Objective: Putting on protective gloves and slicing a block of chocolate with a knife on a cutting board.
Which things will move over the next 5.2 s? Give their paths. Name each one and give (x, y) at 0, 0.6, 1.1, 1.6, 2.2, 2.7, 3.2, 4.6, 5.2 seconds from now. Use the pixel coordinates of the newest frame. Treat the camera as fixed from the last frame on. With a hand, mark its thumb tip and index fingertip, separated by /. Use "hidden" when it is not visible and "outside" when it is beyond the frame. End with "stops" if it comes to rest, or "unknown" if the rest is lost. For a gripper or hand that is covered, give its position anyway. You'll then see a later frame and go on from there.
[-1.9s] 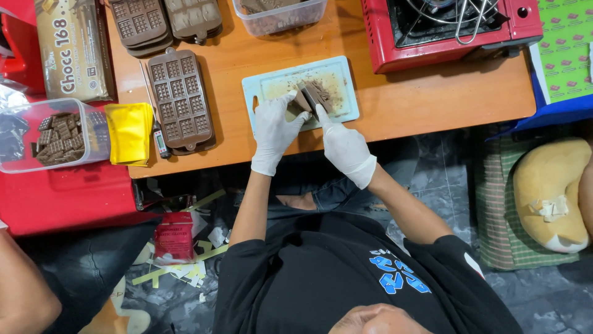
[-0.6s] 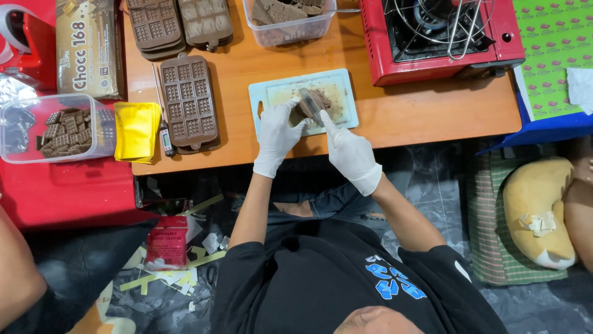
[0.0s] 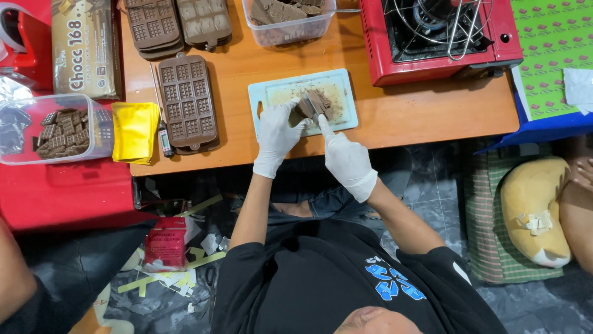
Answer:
kitchen knife: (316, 113) (317, 112) (315, 111) (310, 104) (331, 106) (319, 117) (317, 118) (309, 102) (318, 120)
right hand: (337, 142)/(318, 119) (339, 144)/(320, 120) (337, 141)/(317, 115) (332, 132)/(312, 107) (343, 125)/(339, 104) (334, 139)/(326, 117) (335, 141)/(322, 120) (328, 132)/(312, 105) (336, 148)/(324, 123)

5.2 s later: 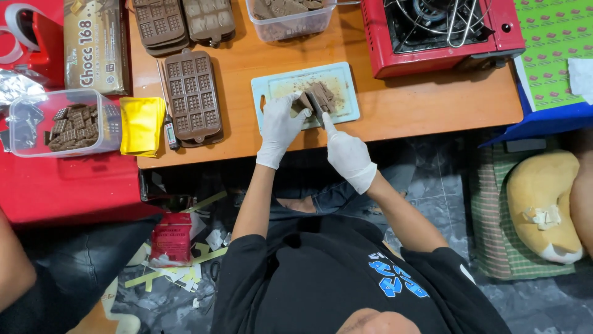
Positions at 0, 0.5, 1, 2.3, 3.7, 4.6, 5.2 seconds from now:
kitchen knife: (319, 111) (329, 99) (319, 108) (317, 109) (314, 104) (307, 92) (312, 102)
right hand: (337, 139)/(325, 115) (343, 113)/(339, 97) (333, 129)/(326, 106) (332, 132)/(323, 109) (335, 134)/(315, 108) (324, 117)/(310, 92) (328, 131)/(317, 104)

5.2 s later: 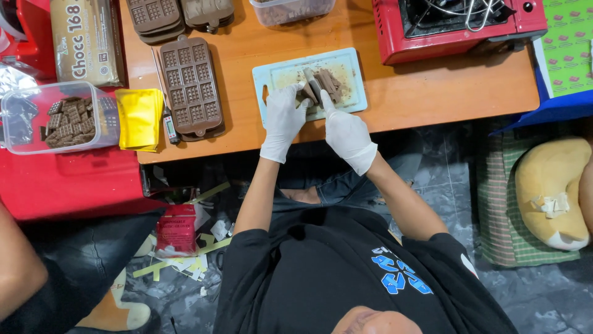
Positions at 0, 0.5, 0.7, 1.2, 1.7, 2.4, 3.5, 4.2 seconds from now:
kitchen knife: (317, 91) (323, 106) (319, 97) (327, 99) (323, 102) (319, 99) (315, 90) (316, 90)
right hand: (334, 122)/(322, 93) (344, 138)/(330, 111) (337, 127)/(324, 99) (339, 118)/(337, 96) (339, 123)/(332, 100) (340, 127)/(324, 105) (339, 120)/(318, 93) (336, 124)/(323, 96)

